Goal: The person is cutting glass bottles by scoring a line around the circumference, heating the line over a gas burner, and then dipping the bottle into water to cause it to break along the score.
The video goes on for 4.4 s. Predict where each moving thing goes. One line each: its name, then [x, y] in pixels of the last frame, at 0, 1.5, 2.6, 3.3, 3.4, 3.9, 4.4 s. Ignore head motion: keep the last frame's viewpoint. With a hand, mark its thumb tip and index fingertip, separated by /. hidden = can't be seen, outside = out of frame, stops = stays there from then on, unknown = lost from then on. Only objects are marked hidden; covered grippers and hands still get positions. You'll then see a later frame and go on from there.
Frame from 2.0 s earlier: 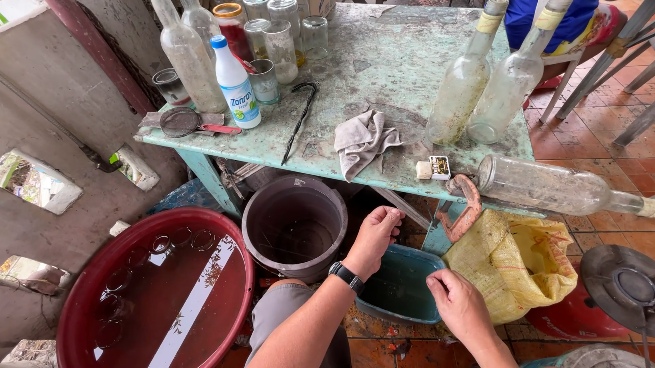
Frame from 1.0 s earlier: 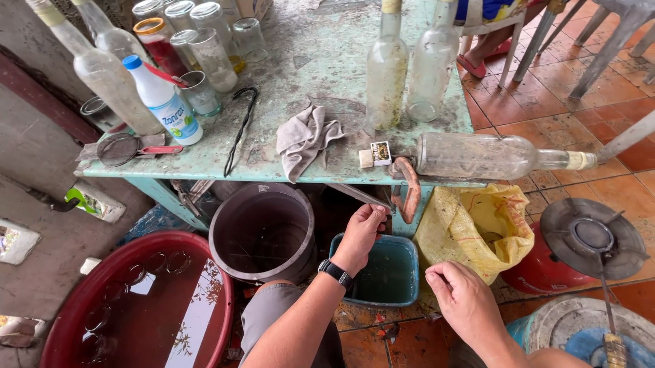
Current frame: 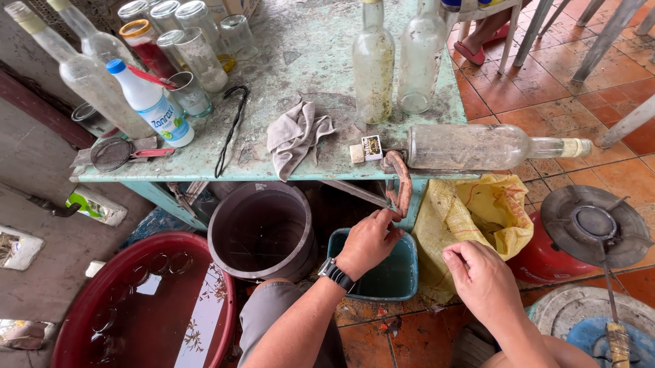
metal loop rod with yellow handle: [611, 289] [619, 308] outside [512, 238] [508, 238] [482, 237] [482, 232]
left hand: [399, 233]/[397, 221] [412, 257]/[413, 253] [454, 161]/[450, 122] [455, 158]/[452, 121] [453, 159]/[451, 121] [449, 166]/[446, 125] [444, 171]/[450, 125]
right hand: [446, 255]/[449, 256] [618, 353]/[639, 349] [648, 341]/[652, 341] [512, 304]/[495, 308] [513, 303]/[490, 312] [478, 291]/[469, 301] [476, 291]/[472, 293]

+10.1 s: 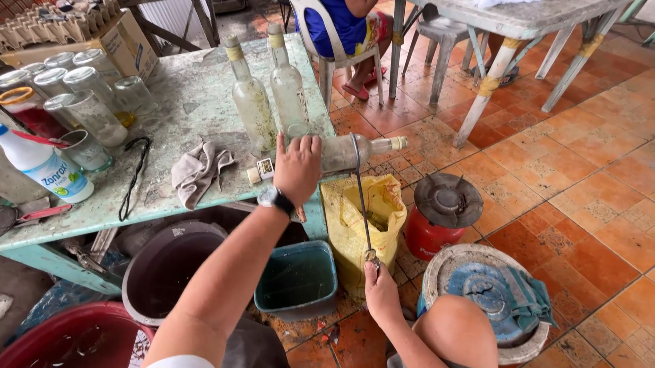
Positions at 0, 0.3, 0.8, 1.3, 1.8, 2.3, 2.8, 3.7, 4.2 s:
right hand: [369, 262]/[366, 271] [370, 263]/[367, 271] [369, 262]/[367, 271] [370, 262]/[367, 273] [370, 262]/[367, 272] [369, 263]/[370, 269] [370, 262]/[367, 272] [370, 261]/[369, 270] [370, 261]/[377, 263]

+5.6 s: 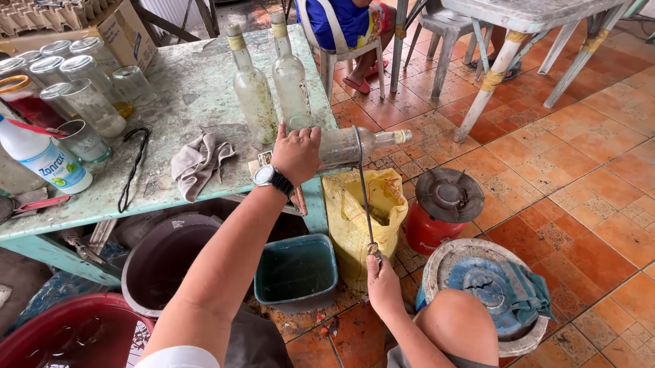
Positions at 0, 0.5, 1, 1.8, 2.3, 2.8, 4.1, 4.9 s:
left hand: [321, 162]/[317, 127] [319, 161]/[318, 130] [318, 156]/[319, 136] [307, 161]/[318, 128] [313, 152]/[319, 127] [319, 164]/[316, 130] [307, 169]/[315, 131] [316, 151]/[318, 131]

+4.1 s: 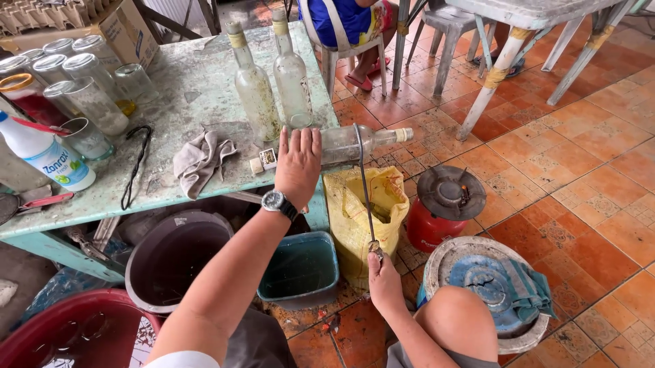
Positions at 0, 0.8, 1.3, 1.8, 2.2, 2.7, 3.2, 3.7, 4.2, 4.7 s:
clear glass bottle: [340, 143] [340, 145] [340, 145] [340, 145] [340, 141] [337, 146] [343, 142] [343, 147] [303, 236] [273, 269]
metal loop rod with yellow handle: [368, 205] [368, 207] [369, 206] [369, 206] [369, 203] [368, 207] [378, 207] [407, 226] [361, 231] [388, 212]
left hand: [308, 166]/[316, 128] [317, 149]/[319, 129] [311, 158]/[318, 128] [311, 164]/[317, 128] [316, 158]/[318, 124] [313, 170]/[313, 131] [315, 166]/[315, 131] [323, 170]/[317, 130] [296, 261]/[276, 229] [270, 293]/[250, 265]
right hand: [372, 253]/[380, 253] [372, 254]/[370, 266] [372, 253]/[378, 254] [372, 254]/[377, 257] [373, 252]/[371, 265] [373, 254]/[375, 259] [381, 253]/[377, 272] [401, 250]/[386, 268] [361, 254]/[350, 271] [387, 242]/[378, 258]

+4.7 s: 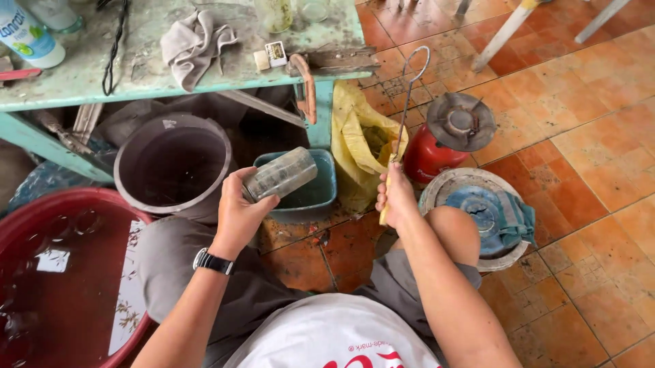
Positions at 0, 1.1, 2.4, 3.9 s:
clear glass bottle: [280, 175] [282, 176] [278, 163] [79, 276]
metal loop rod with yellow handle: [401, 131] [475, 169] [462, 155] hidden
left hand: [276, 198]/[255, 170] [279, 193]/[258, 170] [274, 182]/[261, 157] [58, 300]/[37, 302]
right hand: [395, 162]/[383, 177] [477, 206]/[485, 204] [360, 183]/[362, 163] [362, 229]/[367, 223]

